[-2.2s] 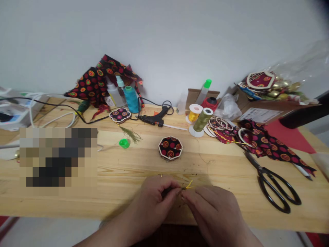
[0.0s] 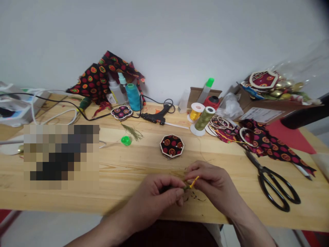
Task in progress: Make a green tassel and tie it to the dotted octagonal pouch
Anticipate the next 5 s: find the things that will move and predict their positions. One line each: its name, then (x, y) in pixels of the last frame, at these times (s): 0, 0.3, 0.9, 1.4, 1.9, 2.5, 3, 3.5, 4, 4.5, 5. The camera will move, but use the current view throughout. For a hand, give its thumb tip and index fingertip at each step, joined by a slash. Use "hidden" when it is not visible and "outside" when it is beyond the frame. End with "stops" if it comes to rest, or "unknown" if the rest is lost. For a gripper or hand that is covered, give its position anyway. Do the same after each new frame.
green tassel with yellow cord: (187, 187) (182, 178) (183, 180) (185, 180) (180, 175) (178, 174) (189, 196) (180, 179) (178, 178) (183, 187) (186, 189)
left hand: (183, 191)/(186, 200) (178, 177)/(181, 186) (180, 180)/(183, 191) (182, 182)/(188, 187) (175, 178)/(181, 184) (172, 177)/(175, 187) (181, 196)/(186, 209) (174, 179)/(176, 190) (172, 178)/(174, 191) (177, 188)/(177, 202) (178, 189)/(179, 203)
right hand: (188, 178)/(183, 182) (186, 182)/(183, 176) (183, 179)/(182, 180) (185, 180)/(184, 181) (182, 184)/(179, 181) (182, 190)/(175, 198) (193, 185)/(186, 190) (186, 190)/(180, 197) (187, 197)/(178, 203) (193, 197)/(182, 201) (188, 186)/(185, 198)

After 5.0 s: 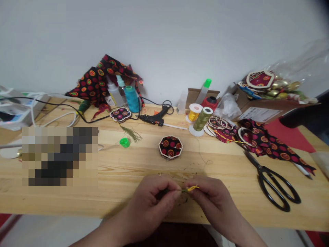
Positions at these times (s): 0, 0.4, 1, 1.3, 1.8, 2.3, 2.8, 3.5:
green tassel with yellow cord: (185, 190) (180, 181) (180, 181) (188, 198) (179, 180) (178, 179) (174, 172) (171, 164)
left hand: (176, 191)/(178, 205) (173, 182)/(177, 193) (174, 183)/(176, 195) (183, 196)/(188, 210) (173, 180)/(178, 190) (172, 180)/(176, 191) (171, 175)/(175, 186) (174, 170)/(170, 170)
right hand: (187, 187)/(183, 199) (187, 195)/(182, 210) (190, 194)/(182, 200) (191, 189)/(187, 197) (183, 193)/(177, 199) (185, 197)/(181, 210) (186, 197)/(174, 196) (194, 186)/(181, 182)

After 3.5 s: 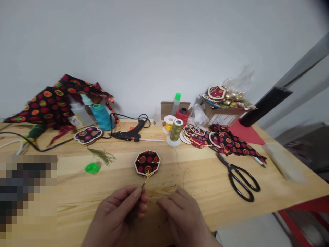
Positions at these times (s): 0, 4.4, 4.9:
large black scissors: (236, 174) (182, 208) (179, 209)
right hand: (170, 204)/(157, 203) (197, 194)/(174, 228) (196, 198)/(168, 229)

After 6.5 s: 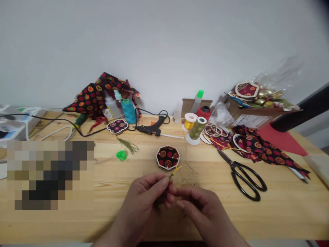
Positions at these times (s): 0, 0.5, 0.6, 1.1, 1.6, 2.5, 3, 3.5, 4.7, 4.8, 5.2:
green tassel with yellow cord: (170, 177) (178, 183) (178, 184) (177, 184) (176, 184) (175, 184) (178, 186) (177, 186) (180, 192) (181, 192) (174, 196)
left hand: (174, 179)/(176, 186) (179, 186)/(182, 196) (183, 199)/(188, 214) (176, 184)/(176, 199) (177, 185)/(176, 200) (178, 186)/(179, 196) (179, 188)/(179, 202) (177, 188)/(179, 204) (176, 192)/(185, 200) (176, 194)/(185, 199) (176, 196)/(190, 195)
right hand: (176, 202)/(168, 195) (183, 204)/(182, 216) (181, 194)/(183, 208) (186, 191)/(186, 198) (179, 202)/(176, 206) (180, 204)/(170, 209) (186, 202)/(180, 209) (185, 200)/(183, 207) (186, 198)/(179, 200) (186, 198)/(178, 201) (182, 199)/(173, 195)

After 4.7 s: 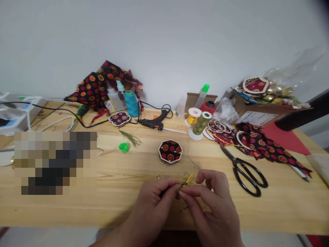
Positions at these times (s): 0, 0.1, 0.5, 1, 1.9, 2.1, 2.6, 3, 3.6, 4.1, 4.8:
green tassel with yellow cord: (184, 185) (184, 185) (177, 189) (185, 186) (182, 181) (182, 184) (181, 185) (183, 187) (175, 173) (179, 179) (181, 181)
left hand: (179, 185)/(188, 192) (179, 186)/(188, 192) (179, 188)/(193, 188) (182, 187)/(193, 194) (180, 181)/(180, 198) (182, 183)/(180, 201) (181, 184)/(185, 193) (183, 188)/(186, 194) (177, 177)/(179, 179) (181, 184)/(180, 190) (178, 180)/(185, 186)
right hand: (189, 191)/(183, 192) (189, 191)/(182, 193) (185, 191)/(177, 187) (187, 189)/(179, 176) (190, 180)/(184, 166) (179, 195)/(171, 179) (188, 188)/(187, 200) (179, 198)/(189, 218) (206, 185)/(195, 182) (184, 195)/(176, 201) (183, 189)/(180, 197)

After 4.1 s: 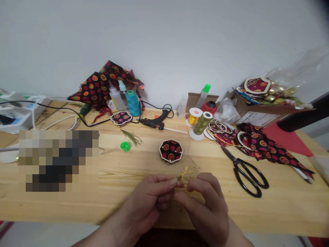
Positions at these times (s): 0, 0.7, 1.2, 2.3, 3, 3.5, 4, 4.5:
green tassel with yellow cord: (179, 178) (181, 180) (177, 174) (181, 182) (183, 181) (183, 183) stops
left hand: (181, 183)/(180, 189) (178, 180)/(185, 185) (178, 179)/(178, 183) (180, 182)/(186, 187) (175, 182)/(185, 183) (174, 183)/(185, 185) (176, 184)/(186, 188) (176, 185)/(186, 190)
right hand: (185, 194)/(177, 200) (183, 188)/(181, 196) (189, 194)/(181, 186) (189, 187)/(183, 191) (190, 187)/(189, 194) (187, 189)/(187, 196) (185, 190)/(184, 198) (186, 190)/(182, 196)

